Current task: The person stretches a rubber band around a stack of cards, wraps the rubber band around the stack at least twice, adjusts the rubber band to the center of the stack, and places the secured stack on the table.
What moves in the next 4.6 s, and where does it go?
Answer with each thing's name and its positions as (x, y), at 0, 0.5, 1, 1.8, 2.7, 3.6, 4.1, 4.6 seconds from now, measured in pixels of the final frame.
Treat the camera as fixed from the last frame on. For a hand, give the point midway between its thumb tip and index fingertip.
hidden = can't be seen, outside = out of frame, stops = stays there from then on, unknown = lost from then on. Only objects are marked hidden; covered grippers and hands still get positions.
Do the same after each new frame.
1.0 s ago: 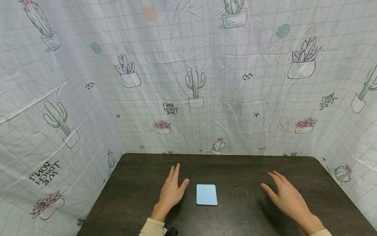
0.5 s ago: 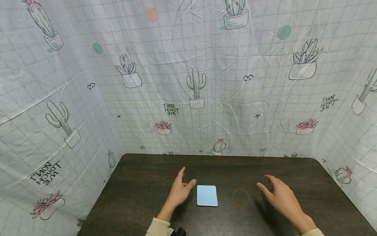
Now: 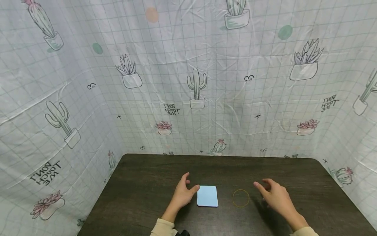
yellow rubber band: (241, 198) (241, 198) (241, 198) (241, 198) (241, 199) (239, 196) (244, 185) (243, 183)
left hand: (201, 178) (206, 182) (208, 186) (208, 188) (208, 191) (212, 191) (212, 189) (210, 187)
right hand: (264, 181) (258, 185) (256, 186) (254, 191) (255, 194) (248, 186) (250, 177) (248, 178)

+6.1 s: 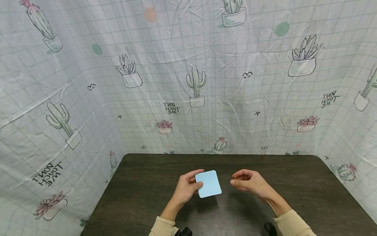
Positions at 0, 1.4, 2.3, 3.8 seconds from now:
stack of light blue cards: (208, 184) (216, 183) (215, 181) (208, 174)
yellow rubber band: (234, 182) (229, 177) (220, 179) (213, 178)
left hand: (210, 176) (216, 172) (216, 173) (207, 168)
right hand: (239, 179) (232, 171) (223, 177) (218, 198)

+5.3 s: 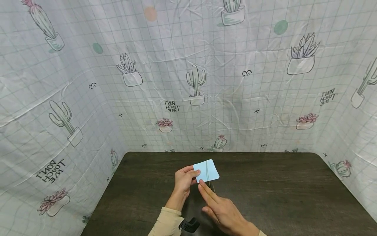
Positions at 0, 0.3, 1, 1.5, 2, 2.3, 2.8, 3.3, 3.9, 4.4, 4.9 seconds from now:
stack of light blue cards: (206, 171) (206, 170) (206, 169) (204, 167) (208, 172) (209, 175) (210, 179) (211, 182) (212, 180) (210, 173) (210, 173)
yellow rubber band: (208, 177) (210, 173) (216, 181) (209, 179) (211, 180) (213, 182) (219, 183) (219, 185) (218, 182) (215, 173) (215, 173)
left hand: (206, 168) (205, 167) (204, 165) (203, 163) (207, 165) (208, 168) (211, 171) (213, 173) (213, 171) (209, 166) (208, 165)
right hand: (209, 196) (215, 186) (233, 175) (226, 179) (224, 179) (224, 178) stops

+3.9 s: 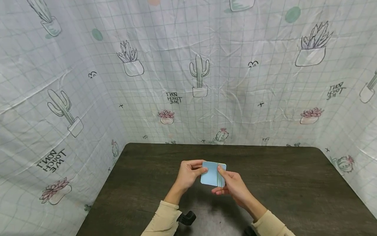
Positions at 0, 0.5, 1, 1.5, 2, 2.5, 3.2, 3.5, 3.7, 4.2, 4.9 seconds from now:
stack of light blue cards: (213, 174) (211, 166) (211, 167) (211, 167) (213, 171) (209, 176) (211, 172) (212, 168) (211, 167) (212, 171) (211, 171)
yellow rubber band: (219, 176) (216, 167) (217, 166) (217, 167) (219, 171) (213, 176) (215, 172) (215, 168) (214, 167) (213, 171) (212, 171)
left hand: (214, 165) (210, 159) (210, 159) (210, 159) (214, 162) (219, 163) (221, 164) (224, 176) (222, 177) (217, 161) (215, 159)
right hand: (221, 171) (222, 168) (223, 170) (225, 170) (229, 164) (224, 169) (227, 165) (228, 162) (227, 162) (227, 164) (227, 165)

